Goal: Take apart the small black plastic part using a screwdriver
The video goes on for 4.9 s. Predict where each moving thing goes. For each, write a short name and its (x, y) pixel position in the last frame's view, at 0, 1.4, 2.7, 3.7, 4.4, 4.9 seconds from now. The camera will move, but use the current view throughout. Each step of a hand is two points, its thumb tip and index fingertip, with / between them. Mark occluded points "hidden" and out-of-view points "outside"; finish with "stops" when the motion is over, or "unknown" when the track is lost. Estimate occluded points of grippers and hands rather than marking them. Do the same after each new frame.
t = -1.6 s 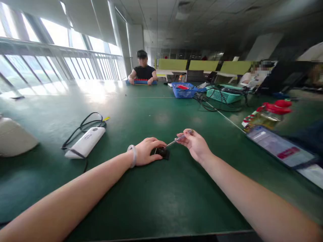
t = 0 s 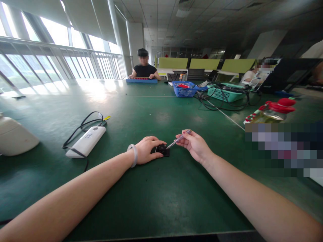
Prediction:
black plastic housing: (161, 151) (159, 145) stops
left hand: (162, 155)/(165, 144) (160, 149)/(162, 138) (160, 151)/(163, 136) (160, 151)/(163, 139) (160, 150)/(164, 139) (155, 138)/(158, 133)
right hand: (181, 132)/(183, 132) (182, 130)/(185, 132) (177, 139)/(178, 139) (177, 142)/(177, 143) (180, 135)/(180, 135) (183, 131)/(182, 130)

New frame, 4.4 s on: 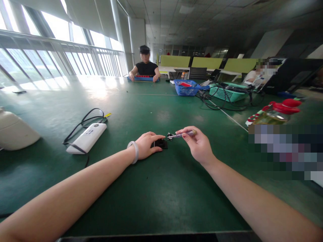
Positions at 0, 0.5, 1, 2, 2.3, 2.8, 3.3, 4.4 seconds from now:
black plastic housing: (159, 143) (160, 142) (160, 144) (152, 136) (159, 140) (159, 142) (158, 141) (160, 139)
small black insert with metal contacts: (170, 136) (170, 139) (170, 146) hidden hidden hidden hidden hidden
left hand: (161, 149)/(165, 137) (156, 136)/(160, 131) (153, 143)/(164, 135) (166, 154)/(171, 151) (159, 137)/(163, 135) (159, 136)/(162, 135) (154, 133)/(157, 130) (161, 141)/(164, 133)
right hand: (182, 134)/(182, 133) (185, 130)/(184, 129) stops

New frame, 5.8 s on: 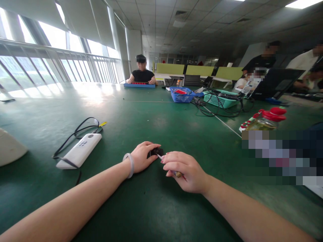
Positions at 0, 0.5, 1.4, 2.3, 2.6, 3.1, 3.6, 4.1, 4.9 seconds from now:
small silver screwdriver: (168, 165) (163, 170) (174, 149) (162, 169) (173, 153) (172, 161) (167, 166) stops
right hand: (168, 173)/(162, 173) (162, 184)/(160, 182) (176, 149)/(175, 149) (164, 182)/(162, 184) (172, 158)/(168, 162) (169, 166)/(167, 165) (169, 171)/(164, 175) (168, 176)/(162, 179) (170, 171)/(164, 176)

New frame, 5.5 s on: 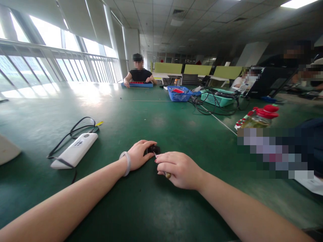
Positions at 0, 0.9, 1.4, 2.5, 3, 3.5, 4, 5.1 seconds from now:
small silver screwdriver: (160, 164) (166, 157) (169, 147) (168, 148) (169, 146) (171, 143) (170, 146) (177, 141)
right hand: (160, 172)/(158, 173) (162, 162)/(162, 160) (167, 147)/(168, 146) (167, 152)/(166, 149) (168, 150)/(168, 147) (172, 144)/(171, 143) (169, 146)/(170, 147) (180, 138)/(179, 141)

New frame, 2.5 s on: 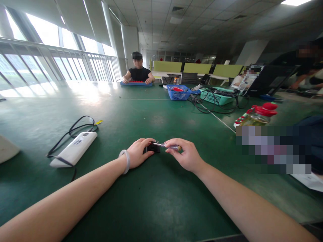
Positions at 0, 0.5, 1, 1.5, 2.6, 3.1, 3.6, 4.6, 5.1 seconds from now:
small silver screwdriver: (167, 146) (168, 144) (171, 140) (170, 144) (176, 139) (178, 139) (179, 143) stops
small black insert with metal contacts: hidden hidden (169, 143) (169, 143) (169, 143) (168, 149) (162, 152) hidden hidden
left hand: (152, 151)/(155, 142) (152, 152)/(154, 141) (152, 152)/(155, 139) (153, 152)/(155, 145) (154, 151)/(155, 143) (145, 143)/(150, 137) (147, 145)/(151, 138) (154, 145)/(156, 140) (153, 145)/(156, 139)
right hand: (167, 150)/(165, 147) (167, 147)/(167, 145) (171, 142)/(171, 141) (169, 144)/(169, 145) (179, 136)/(178, 138) (178, 136)/(179, 138) (181, 135)/(181, 139) (179, 135)/(181, 139) (178, 136)/(179, 140)

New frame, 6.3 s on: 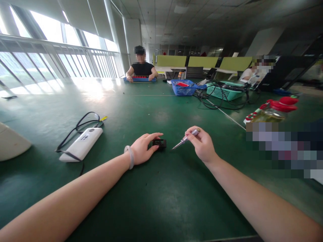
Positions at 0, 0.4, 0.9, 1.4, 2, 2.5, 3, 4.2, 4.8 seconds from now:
small silver screwdriver: (185, 140) (185, 141) (182, 142) (172, 161) (180, 145) (176, 151) (182, 138) stops
black plastic housing: (158, 143) (159, 147) (159, 147) (159, 147) (159, 147) (159, 147) (159, 147) (161, 152) (161, 152)
left hand: (156, 146)/(162, 134) (155, 148)/(163, 137) (158, 152)/(163, 136) (159, 153)/(163, 141) (160, 153)/(163, 140) (160, 153)/(163, 140) (159, 153)/(162, 140) (160, 157)/(165, 146) (160, 157)/(165, 146)
right hand: (186, 133)/(186, 136) (186, 134)/(187, 137) (184, 137)/(185, 140) (171, 168)/(168, 168) (179, 147)/(177, 148) (175, 153)/(172, 154) (182, 134)/(182, 135) (184, 131)/(184, 133) (182, 134)/(183, 135)

